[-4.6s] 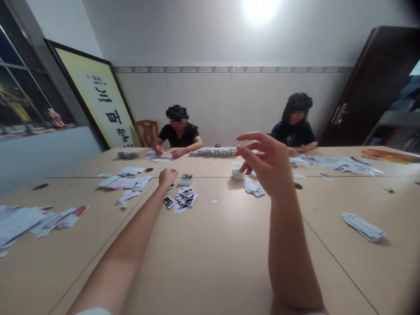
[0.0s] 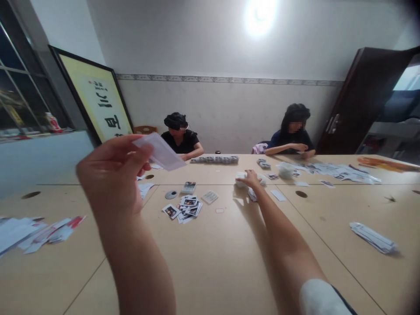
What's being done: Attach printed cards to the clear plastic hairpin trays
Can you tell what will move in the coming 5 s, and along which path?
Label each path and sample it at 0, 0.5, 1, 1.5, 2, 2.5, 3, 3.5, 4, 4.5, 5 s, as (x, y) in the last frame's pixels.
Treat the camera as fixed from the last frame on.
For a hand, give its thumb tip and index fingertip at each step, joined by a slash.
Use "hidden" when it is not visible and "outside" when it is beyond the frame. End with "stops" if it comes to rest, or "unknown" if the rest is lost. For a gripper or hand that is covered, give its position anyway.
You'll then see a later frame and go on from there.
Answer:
black printed sticker card: hidden hidden hidden (220, 161) (224, 164) (226, 163) (228, 164) (232, 166) (233, 170) (223, 176) (222, 176)
white sticker backing paper: (159, 151) (217, 174) (227, 170) (217, 167) (221, 169) (224, 165) (225, 167) (228, 168) (232, 171) (220, 174) (218, 174)
left hand: (156, 148)/(141, 138) (221, 164)/(214, 158) (223, 161)/(209, 161) (219, 159)/(207, 165) (220, 167)/(213, 162) (222, 176)/(223, 155) (219, 175)/(224, 158) (218, 176)/(226, 161) (231, 175)/(229, 163) (226, 160)/(224, 165) (222, 156)/(220, 170)
right hand: (240, 170)/(243, 166) (219, 165)/(215, 154) (229, 161)/(228, 164) (225, 164)/(229, 168) (227, 162)/(235, 158) (230, 158)/(238, 156) (232, 158)/(239, 154) (236, 160)/(246, 149) (234, 163)/(246, 149) (222, 169)/(229, 154) (223, 162)/(232, 168)

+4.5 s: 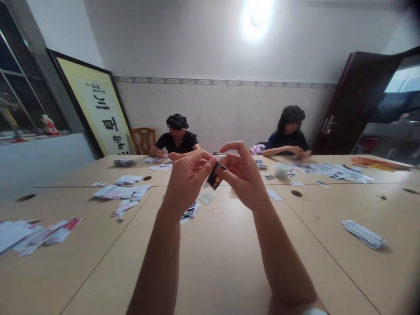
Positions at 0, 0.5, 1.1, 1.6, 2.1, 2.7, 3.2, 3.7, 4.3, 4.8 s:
black printed sticker card: (216, 176) (215, 176) (214, 174) (213, 174) (212, 175) (210, 176) stops
white sticker backing paper: (213, 174) (211, 174) (210, 171) (209, 168) (209, 166) (206, 166) stops
left hand: (219, 160)/(218, 166) (215, 157)/(213, 170) (215, 156)/(212, 167) (212, 155)/(211, 167) (212, 155)/(211, 165) (209, 154)/(208, 166) (207, 155)/(206, 165) stops
right hand: (215, 169)/(222, 155) (216, 163)/(225, 168) (217, 162)/(225, 168) (216, 162)/(222, 168) (216, 164)/(221, 167) (216, 166)/(219, 170) (213, 167)/(217, 172) (214, 167)/(218, 171) (215, 168)/(218, 172) (216, 167)/(215, 169)

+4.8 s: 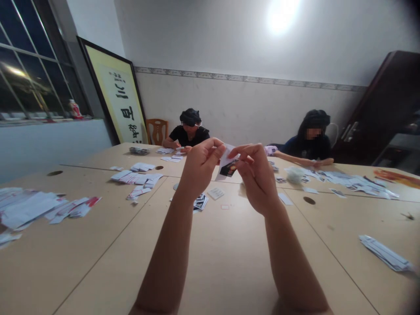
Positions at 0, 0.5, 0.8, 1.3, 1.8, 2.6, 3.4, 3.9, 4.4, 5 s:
clear plastic hairpin tray: (216, 193) (216, 193) (216, 193) (216, 193) (216, 193) (216, 193) (216, 193) (216, 193) (216, 193) (221, 178)
black printed sticker card: (228, 169) (229, 167) (232, 164) (231, 165) (232, 167) (278, 112) (269, 128) (305, 178) (297, 167) (281, 145)
white sticker backing paper: (225, 159) (225, 159) (230, 152) (229, 155) (228, 156) (252, 164) (266, 175) (289, 188) (289, 195) hidden
left hand: (229, 145)/(225, 156) (229, 145)/(225, 156) (236, 155)/(235, 148) (235, 156)/(237, 147) (234, 158)/(236, 148) (239, 162)/(238, 142) (250, 169)/(255, 152) (239, 158)/(236, 147) (228, 176)/(225, 171) (228, 173)/(225, 171)
right hand: (239, 161)/(238, 162) (239, 160)/(238, 160) (242, 160)/(243, 160) (242, 160)/(242, 161) (242, 160)/(244, 162) (250, 169)/(287, 117) (263, 171)/(276, 128) (288, 178)/(294, 178) unknown

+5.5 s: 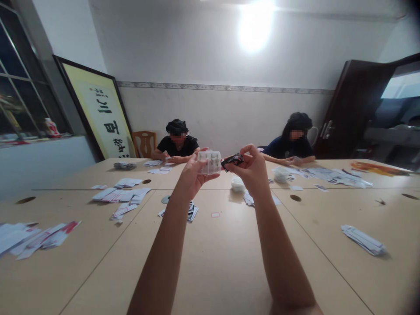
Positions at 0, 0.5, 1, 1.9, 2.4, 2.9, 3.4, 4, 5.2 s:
clear plastic hairpin tray: (209, 162) (207, 161) (209, 164) (202, 159) (217, 165) (219, 168) (222, 172) (223, 172) (219, 165)
black printed sticker card: (232, 161) (230, 163) (234, 161) (235, 164) (236, 166) (229, 165) (232, 170) (234, 169) (243, 162)
left hand: (208, 157)/(207, 148) (212, 160)/(204, 141) (211, 160)/(211, 150) (192, 146)/(219, 144) (215, 155)/(217, 161) (224, 159)/(221, 154) (227, 162)/(223, 158) (228, 161)/(224, 164) (220, 158)/(218, 147)
right hand: (224, 165)/(240, 157) (226, 160)/(238, 158) (232, 158)/(236, 156) (233, 158)/(230, 159) (232, 159)/(236, 159) (230, 160)/(230, 162) (232, 163)/(228, 166) (233, 163)/(233, 159) (237, 157)/(240, 162)

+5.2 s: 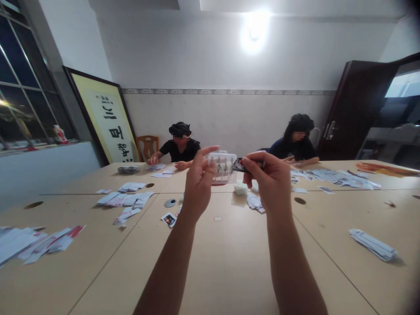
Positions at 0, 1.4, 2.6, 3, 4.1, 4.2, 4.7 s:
clear plastic hairpin tray: (221, 168) (235, 182) stops
black printed sticker card: (245, 165) (247, 175) stops
left hand: (223, 161)/(221, 150) (236, 167)/(233, 164) (233, 167)/(231, 169) (229, 166)/(231, 170) (234, 166)/(230, 170) stops
right hand: (240, 160)/(242, 165) (240, 170)/(242, 176) (240, 169)/(241, 177) (238, 171)/(238, 175) (238, 171)/(238, 176) (238, 170)/(238, 175) (236, 167)/(236, 173)

